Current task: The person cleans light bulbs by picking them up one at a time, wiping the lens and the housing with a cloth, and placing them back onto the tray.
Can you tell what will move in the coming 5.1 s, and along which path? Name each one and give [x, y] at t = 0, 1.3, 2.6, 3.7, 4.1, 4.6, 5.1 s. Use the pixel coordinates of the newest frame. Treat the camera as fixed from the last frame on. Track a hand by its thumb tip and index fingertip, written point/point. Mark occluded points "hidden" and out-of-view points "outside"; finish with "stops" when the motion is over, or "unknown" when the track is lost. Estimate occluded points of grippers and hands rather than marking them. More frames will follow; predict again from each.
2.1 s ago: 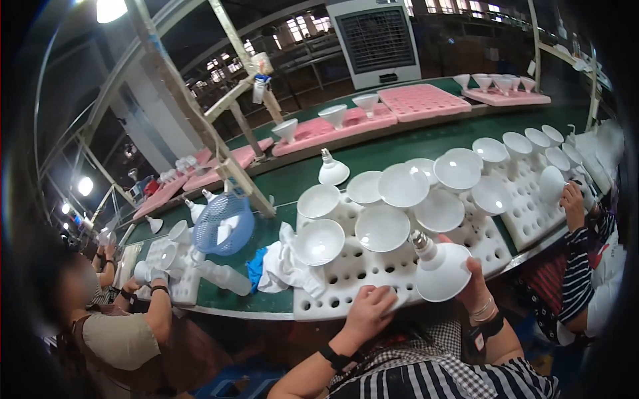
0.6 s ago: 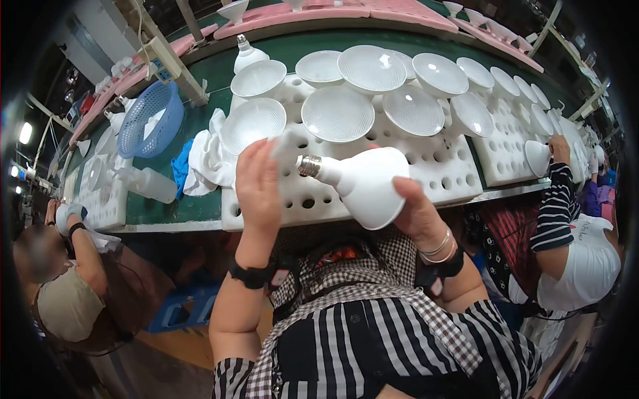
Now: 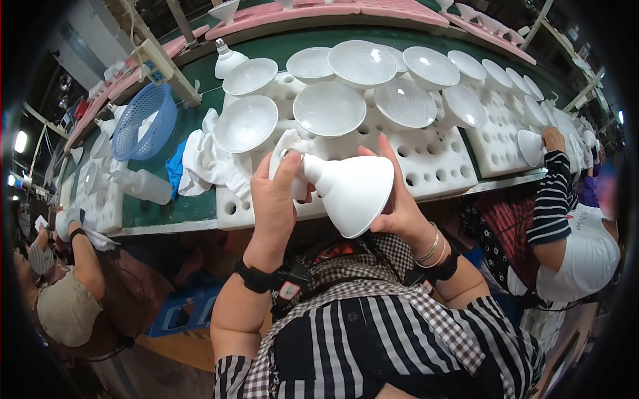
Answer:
white reflector light bulb: [349, 190] [370, 179] [376, 166] [380, 172] [375, 187] [368, 174] [372, 183]
small white wiping pad: [289, 160] [360, 148] hidden hidden [317, 127] [305, 143] [311, 118]
left hand: [293, 150]/[301, 149] [353, 158]/[364, 142] [369, 199]/[388, 174] [353, 180]/[360, 154] [311, 142]/[308, 120] [312, 139]/[316, 133] [308, 150]/[317, 127]
right hand: [369, 231]/[381, 138] [365, 219]/[392, 128] [401, 172]/[382, 145] [412, 170]/[378, 146] [416, 152]/[361, 159] [385, 206]/[383, 141] [416, 155]/[361, 157]

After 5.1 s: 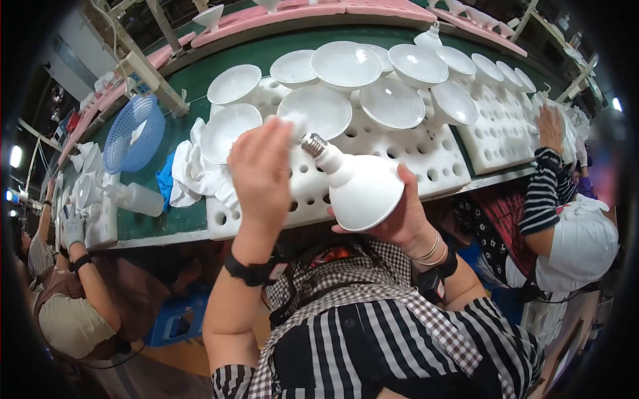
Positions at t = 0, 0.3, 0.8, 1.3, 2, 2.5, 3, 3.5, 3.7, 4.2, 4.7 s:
white reflector light bulb: [359, 189] [357, 199] [359, 182] [359, 188] [359, 199] [360, 184] [363, 194] [323, 180] [303, 180] [207, 90] [209, 63]
small white wiping pad: [294, 126] [297, 150] [295, 148] [306, 128] [293, 158] [300, 145] [280, 141] [293, 167] [258, 132] [188, 63] [199, 31]
left hand: [292, 159]/[300, 135] [310, 173]/[302, 140] [302, 149]/[304, 141] [312, 164]/[324, 139] [308, 174]/[300, 146] [314, 168]/[317, 148] [267, 155]/[270, 132] [293, 144]/[307, 138] [268, 141]/[300, 136] [178, 50]/[197, 47] [208, 21]/[203, 27]
right hand: [403, 158]/[348, 162] [397, 154]/[333, 180] [387, 206]/[374, 144] [402, 165]/[354, 164] [403, 157]/[335, 177] [398, 174]/[361, 151] [407, 156]/[344, 167] [425, 175]/[356, 166] [420, 224]/[365, 170] [408, 169]/[406, 144] [412, 170]/[408, 152]

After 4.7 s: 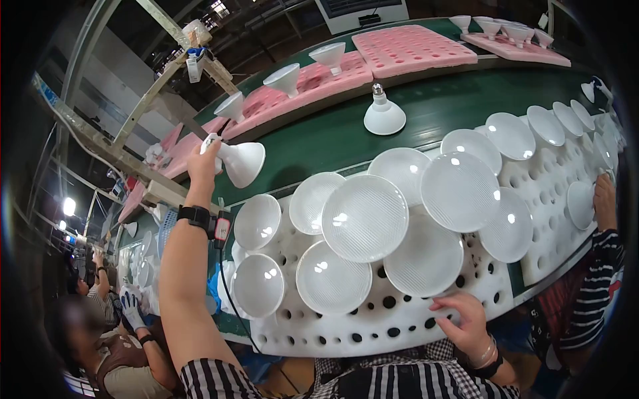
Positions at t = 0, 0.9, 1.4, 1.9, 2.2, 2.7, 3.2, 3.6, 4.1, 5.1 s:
small white wiping pad: [211, 150] [205, 192] [218, 279] [228, 280] [229, 301] outside [341, 391] [308, 342] [323, 371] [342, 377]
white reflector light bulb: [258, 285] [258, 285] [258, 285] [257, 286] [252, 296] [316, 370] [327, 358] [335, 367] [345, 362] [363, 338]
left hand: [215, 139]/[215, 141] [212, 198]/[205, 184] [220, 283]/[221, 267] [220, 283]/[231, 269] [221, 309]/[232, 291] outside [336, 390]/[343, 384] [305, 352]/[312, 332] [319, 376]/[333, 371] [335, 383]/[341, 378]
right hand: [437, 323]/[437, 303] [442, 320]/[439, 302] [345, 388]/[329, 347] [283, 308]/[286, 274] [271, 305]/[271, 290] [340, 365]/[335, 351] [343, 348]/[341, 336] [343, 352]/[345, 340] [348, 351]/[345, 330] [364, 326]/[360, 305]

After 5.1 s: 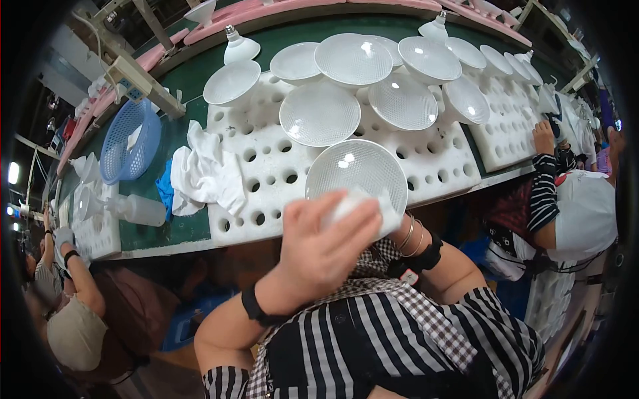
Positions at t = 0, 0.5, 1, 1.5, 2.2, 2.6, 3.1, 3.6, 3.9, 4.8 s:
small white wiping pad: [359, 210] [337, 152] [343, 166] [334, 157] [321, 152] [325, 171] [304, 179] [339, 179] [326, 168] [348, 206]
white reflector light bulb: [356, 189] [373, 208] [365, 191] [353, 200] [355, 196] [356, 201] [354, 203] [352, 214] [347, 212] [352, 205]
left hand: [348, 227]/[360, 209] [321, 173]/[321, 149] [345, 206]/[361, 180] [328, 185]/[334, 161] [324, 185]/[334, 162] [331, 209]/[343, 187] [328, 198]/[307, 149] [348, 200]/[337, 158] [340, 188]/[336, 161] [348, 225]/[364, 201]
right hand: [349, 185]/[339, 170] [371, 193]/[339, 175] [359, 182]/[342, 167] [342, 208]/[335, 177] [341, 198]/[336, 183] [341, 195]/[336, 181] [344, 190]/[336, 174] [337, 202]/[335, 190] [338, 207]/[338, 191] [338, 201]/[334, 183]

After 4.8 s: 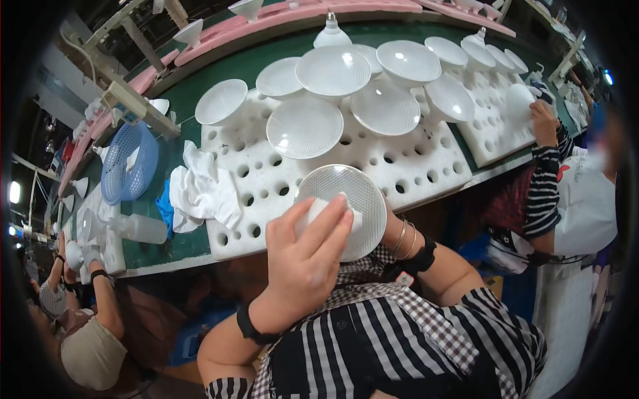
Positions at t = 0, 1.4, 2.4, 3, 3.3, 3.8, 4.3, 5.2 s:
small white wiping pad: [332, 212] [337, 195] [307, 184] [328, 184] [272, 181] [302, 184] [319, 201] [317, 155]
white reflector light bulb: [341, 211] [339, 200] [337, 198] [343, 197] [342, 194] [341, 200] [341, 197] [341, 202]
left hand: [335, 231]/[348, 206] [336, 214]/[345, 193] [321, 208]/[324, 187] [329, 206]/[335, 188] [282, 190]/[279, 170] [318, 212]/[320, 188] [322, 220]/[326, 202] [325, 186]/[326, 162]
right hand: [329, 209]/[324, 192] [324, 203]/[316, 176] [325, 202]/[321, 183] [328, 202]/[322, 183] [334, 197]/[325, 176] [329, 203]/[326, 178] stops

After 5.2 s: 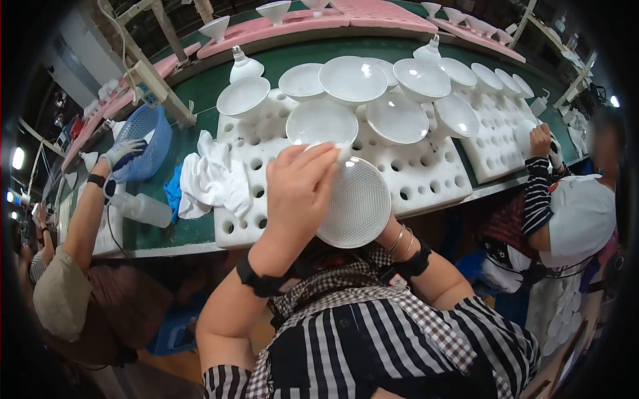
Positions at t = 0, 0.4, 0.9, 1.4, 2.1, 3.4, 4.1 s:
small white wiping pad: [335, 151] [356, 181] [335, 154] [352, 169] hidden hidden [348, 175]
white reflector light bulb: [348, 202] [350, 194] [341, 218] [335, 189] [353, 189] [357, 177] [362, 181]
left hand: [339, 180]/[342, 158] [363, 211]/[375, 192] [321, 160]/[328, 150] [358, 201]/[368, 179] [317, 182]/[321, 161] [359, 221]/[365, 195] [366, 212]/[376, 187]
right hand: [335, 202]/[335, 183] [335, 202]/[334, 183] [330, 218]/[321, 193] [329, 202]/[327, 184] [339, 189]/[336, 165] [378, 246]/[369, 218] [371, 220]/[371, 190]

